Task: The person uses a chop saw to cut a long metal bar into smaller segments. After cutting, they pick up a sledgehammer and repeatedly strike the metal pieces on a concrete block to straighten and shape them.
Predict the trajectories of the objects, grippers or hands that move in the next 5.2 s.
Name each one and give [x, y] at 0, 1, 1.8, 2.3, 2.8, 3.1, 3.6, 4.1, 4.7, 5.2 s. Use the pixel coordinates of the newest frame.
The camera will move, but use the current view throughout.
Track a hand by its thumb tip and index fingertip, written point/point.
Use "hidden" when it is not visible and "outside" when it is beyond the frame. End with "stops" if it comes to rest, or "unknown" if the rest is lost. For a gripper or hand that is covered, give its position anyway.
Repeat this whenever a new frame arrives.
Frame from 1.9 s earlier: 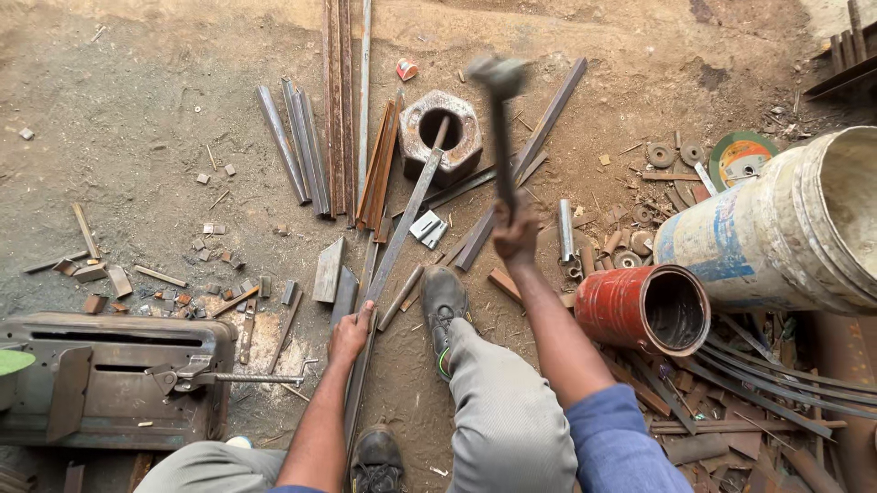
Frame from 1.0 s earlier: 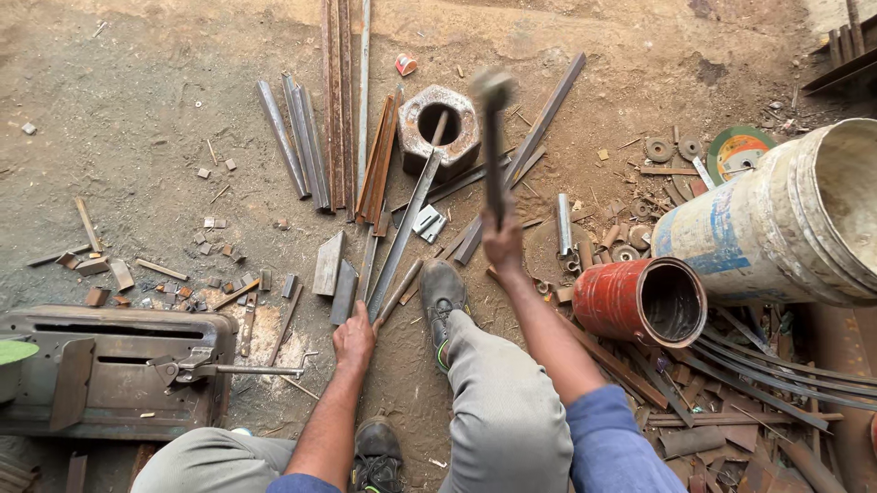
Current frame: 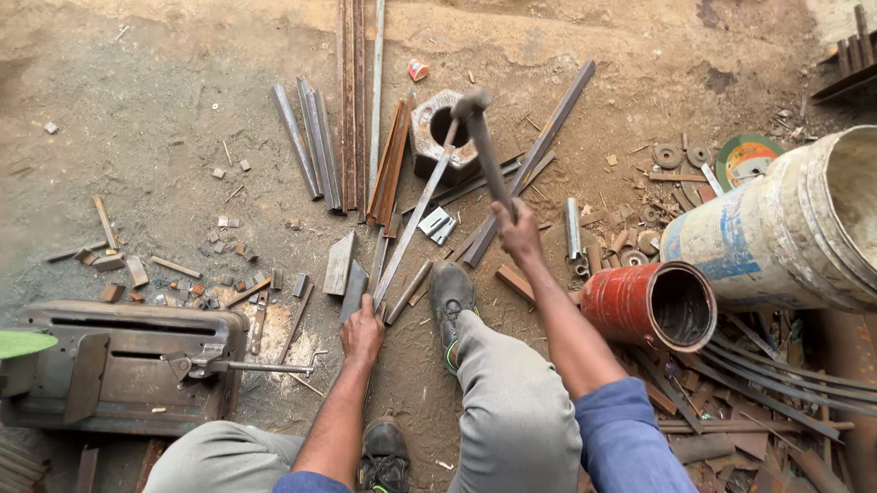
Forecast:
short-handled sledgehammer: [488, 159] [506, 193] [498, 62] [484, 136] [483, 182] [481, 189] [470, 160] [472, 157] [541, 114] [489, 147]
grey steel angle bar: [410, 230] [427, 213] [427, 228] [424, 210] [447, 139] [447, 139] [464, 68] [464, 63] [443, 181] [441, 240]
left hand: [371, 310]/[367, 297] [412, 256]/[413, 270] [419, 234]/[431, 259] [415, 214]/[425, 223] [437, 236]/[420, 214] [442, 152]/[461, 156] [464, 102]/[505, 109] [459, 92]/[508, 128] [445, 253]/[439, 258] [436, 310]/[440, 301]
right hand: [496, 200]/[500, 211] [512, 230]/[517, 236] [504, 112]/[509, 112] [493, 173]/[497, 174] [490, 217]/[489, 225] [488, 221]/[485, 226] [496, 208]/[490, 211] [494, 213]/[488, 220] [533, 167]/[521, 170] [506, 179]/[513, 187]

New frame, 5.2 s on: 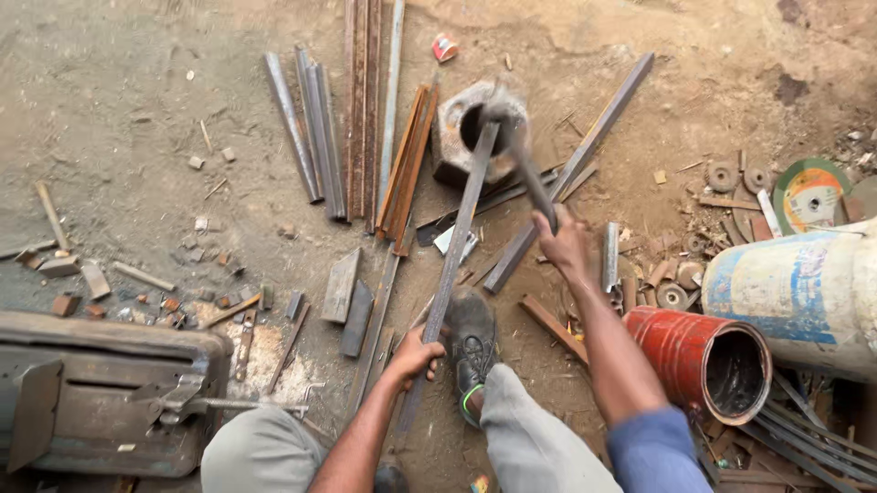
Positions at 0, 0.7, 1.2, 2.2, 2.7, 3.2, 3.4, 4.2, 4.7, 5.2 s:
short-handled sledgehammer: [522, 162] [580, 152] [531, 209] [534, 260] [529, 204] [783, 189] [529, 152] [512, 164] [502, 172] [535, 217]
grey steel angle bar: [451, 263] [453, 234] [459, 184] [527, 90] [501, 136] [485, 143] [481, 141] [540, 131] [544, 118] [526, 136]
left hand: [443, 351]/[447, 336] [446, 337]/[449, 327] [458, 250]/[458, 249] [517, 142]/[596, 191] [477, 187]/[515, 204] [437, 260]/[420, 255] [435, 265]/[417, 261] [544, 202]/[596, 207] [528, 174]/[593, 202] [502, 153]/[549, 171]
right hand: [540, 209]/[546, 214] [561, 203]/[557, 194] [534, 259]/[554, 254] [523, 265]/[543, 251] [527, 260]/[527, 268] [651, 206]/[637, 184] [550, 200]/[562, 208] [540, 250]/[529, 250] [546, 247]/[537, 244] [537, 258]/[517, 276]

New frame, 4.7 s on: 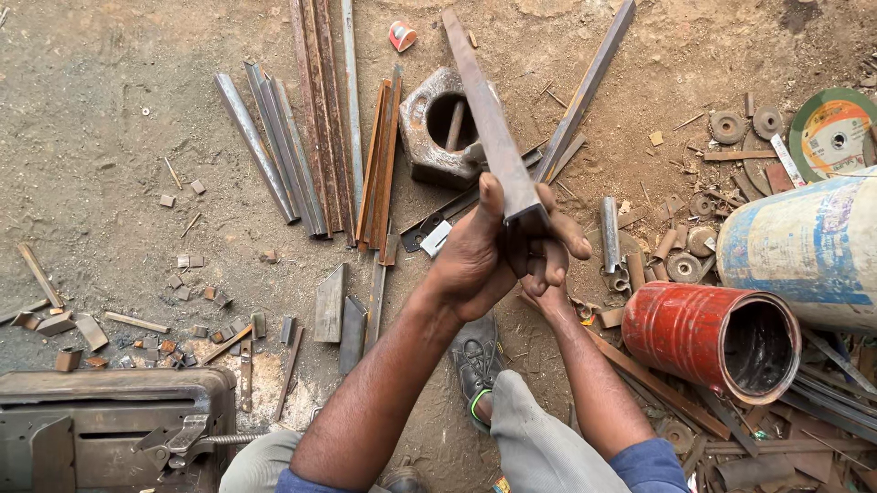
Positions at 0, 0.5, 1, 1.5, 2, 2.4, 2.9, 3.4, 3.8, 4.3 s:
short-handled sledgehammer: [480, 162] [522, 205] [758, 197] [519, 147] [531, 191] [543, 182] [560, 169] [582, 153] [831, 113] [548, 137]
grey steel angle bar: [485, 116] [483, 129] [449, 217] [438, 265] [452, 206] [489, 117] [501, 109] [463, 95] [488, 71] [474, 77]
left hand: [474, 181]/[553, 201] [458, 153]/[515, 163] [439, 283]/[438, 312] [432, 329]/[428, 358] [451, 236]/[478, 243] [498, 184]/[566, 199] [495, 173]/[564, 184] [457, 228]/[433, 222] [428, 196]/[415, 171] [421, 223]/[413, 196]
right hand: [533, 236]/[526, 233] [528, 247]/[510, 267] [644, 271]/[616, 240] [527, 194]/[529, 207] [529, 230]/[538, 239] [525, 245]/[531, 237] [521, 252]/[523, 244] [578, 218]/[552, 227] [740, 166]/[672, 115] [553, 190]/[568, 188]

